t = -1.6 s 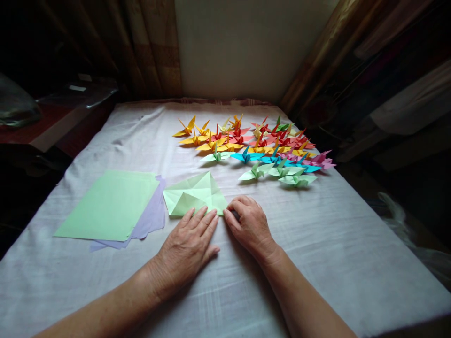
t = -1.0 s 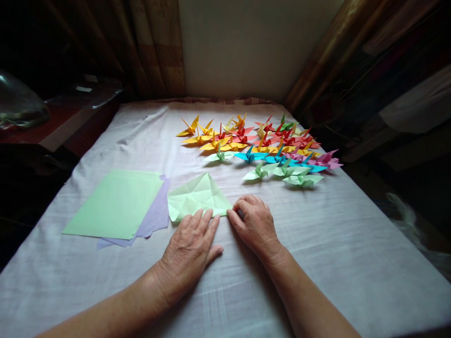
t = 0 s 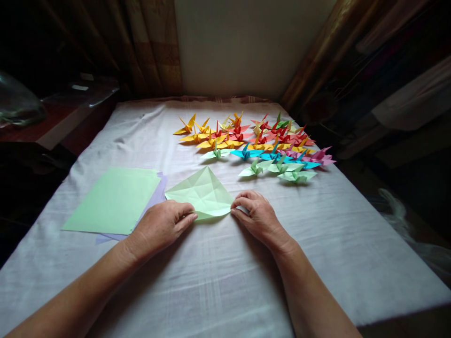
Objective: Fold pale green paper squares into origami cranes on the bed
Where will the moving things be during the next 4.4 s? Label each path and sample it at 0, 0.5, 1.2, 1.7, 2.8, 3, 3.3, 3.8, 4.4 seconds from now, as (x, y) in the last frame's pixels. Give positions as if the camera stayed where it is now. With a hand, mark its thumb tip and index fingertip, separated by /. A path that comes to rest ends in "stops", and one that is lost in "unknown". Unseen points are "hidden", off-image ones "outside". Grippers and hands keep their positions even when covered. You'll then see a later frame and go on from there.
left hand: (194, 216)/(189, 222) (195, 209)/(199, 209) (212, 229)/(216, 213) (212, 229)/(215, 213) (213, 229)/(215, 213) (214, 228)/(218, 211) (214, 229)/(217, 211) (204, 236)/(206, 214) (183, 237)/(182, 225)
right hand: (233, 209)/(231, 211) (230, 205)/(233, 208) (230, 203)/(233, 208) (230, 202)/(234, 207) (239, 202)/(240, 190) (228, 202)/(234, 186) (225, 204)/(230, 186) (223, 204)/(227, 189) (224, 205)/(227, 195)

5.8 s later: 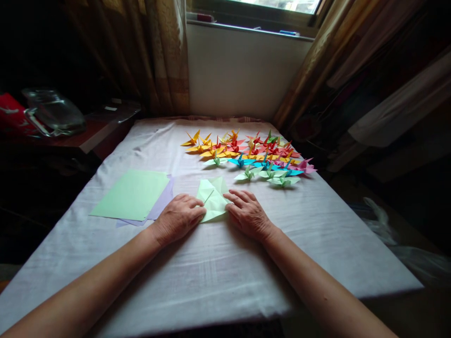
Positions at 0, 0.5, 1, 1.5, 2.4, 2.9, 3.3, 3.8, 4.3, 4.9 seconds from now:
left hand: (202, 213)/(205, 214) (193, 217)/(201, 215) (194, 218)/(199, 213) (194, 219)/(201, 217) (187, 218)/(195, 213) (189, 220)/(198, 215) (188, 221)/(204, 216) (190, 221)/(204, 216) (189, 223)/(203, 217) (196, 228)/(204, 217)
right hand: (230, 210)/(225, 212) (225, 199)/(223, 201) (220, 197)/(219, 195) (221, 197)/(219, 191) (221, 196)/(218, 192) (221, 196)/(219, 192) (221, 196)/(219, 192) (217, 198)/(219, 198) (218, 200)/(225, 193) (209, 216)/(204, 200)

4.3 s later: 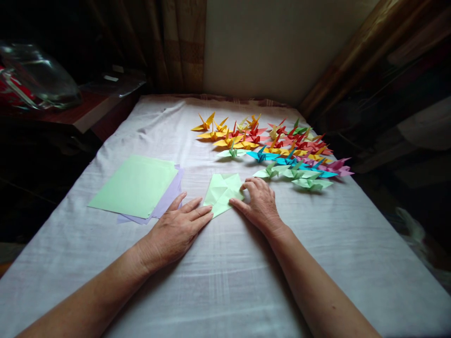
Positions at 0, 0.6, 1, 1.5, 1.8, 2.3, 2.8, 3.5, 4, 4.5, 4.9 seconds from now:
partly folded pale green paper: (221, 194) (220, 190) (221, 193) (220, 195) (219, 196) (221, 197) (218, 200) (214, 205) (213, 202) (212, 189) (213, 197)
left hand: (198, 224)/(214, 217) (206, 230)/(215, 218) (206, 249)/(213, 220) (192, 259)/(200, 231) (196, 232)/(190, 228) (206, 186)/(224, 179) (196, 195)/(198, 197) (188, 233)/(197, 231) (195, 226)/(208, 220) (221, 215)/(221, 207) (204, 200)/(205, 186)
right hand: (231, 198)/(240, 191) (220, 217)/(216, 197) (216, 223)/(215, 199) unknown

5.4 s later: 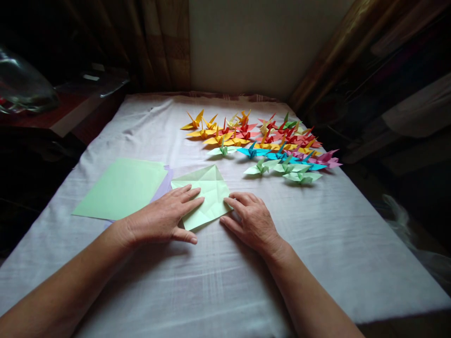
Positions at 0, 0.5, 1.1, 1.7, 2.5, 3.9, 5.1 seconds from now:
partly folded pale green paper: (203, 197) (206, 190) (208, 188) (202, 188) stops
left hand: (196, 242)/(203, 200) (192, 210)/(202, 215) (193, 197)/(200, 185) (220, 230)/(225, 215) (220, 234)/(222, 210) (220, 232)/(223, 209) (208, 233)/(211, 207)
right hand: (223, 216)/(223, 202) (223, 212)/(221, 208) (231, 203)/(233, 208) (231, 202)/(233, 207) (233, 203)/(236, 207) (229, 203)/(233, 199) (229, 203)/(233, 203)

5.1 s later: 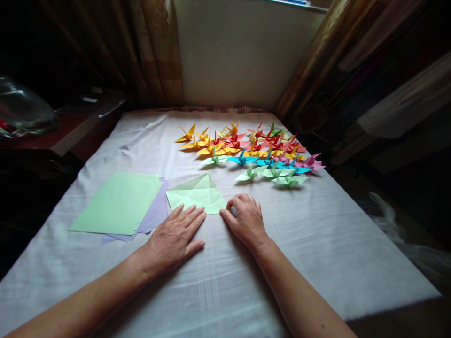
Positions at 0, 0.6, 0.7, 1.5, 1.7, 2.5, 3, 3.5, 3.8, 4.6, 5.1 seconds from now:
partly folded pale green paper: (197, 195) (196, 197) (196, 198) (201, 190) (206, 186) (206, 195) (208, 202) (206, 197) stops
left hand: (203, 240)/(206, 216) (175, 242)/(175, 220) (176, 233)/(174, 217) (201, 226)/(200, 207) (203, 217)/(201, 200) (183, 209)/(196, 204) (187, 229)/(195, 220) (182, 215)/(187, 211) (184, 218)/(190, 212) (196, 237)/(198, 211) (197, 236)/(199, 212)
right hand: (223, 210)/(227, 210) (224, 209)/(227, 208) (224, 209)/(227, 208) (223, 210)/(222, 210) (215, 219)/(211, 219) (228, 206)/(225, 207) (219, 219)/(217, 219) (217, 196)/(217, 199) (215, 196)/(215, 192) stops

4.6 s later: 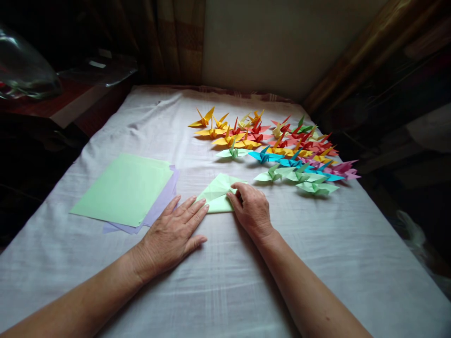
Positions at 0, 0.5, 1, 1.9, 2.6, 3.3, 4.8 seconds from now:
left hand: (205, 237)/(209, 209) (206, 236)/(210, 209) (207, 234)/(209, 209) (207, 233)/(209, 209) (185, 242)/(187, 219) (185, 217)/(186, 208) (191, 225)/(195, 211)
right hand: (230, 192)/(230, 189) (232, 192)/(231, 189) (215, 218)/(210, 208) (214, 227)/(215, 200) (210, 229)/(213, 201) (211, 227)/(212, 202) (234, 212)/(229, 213)

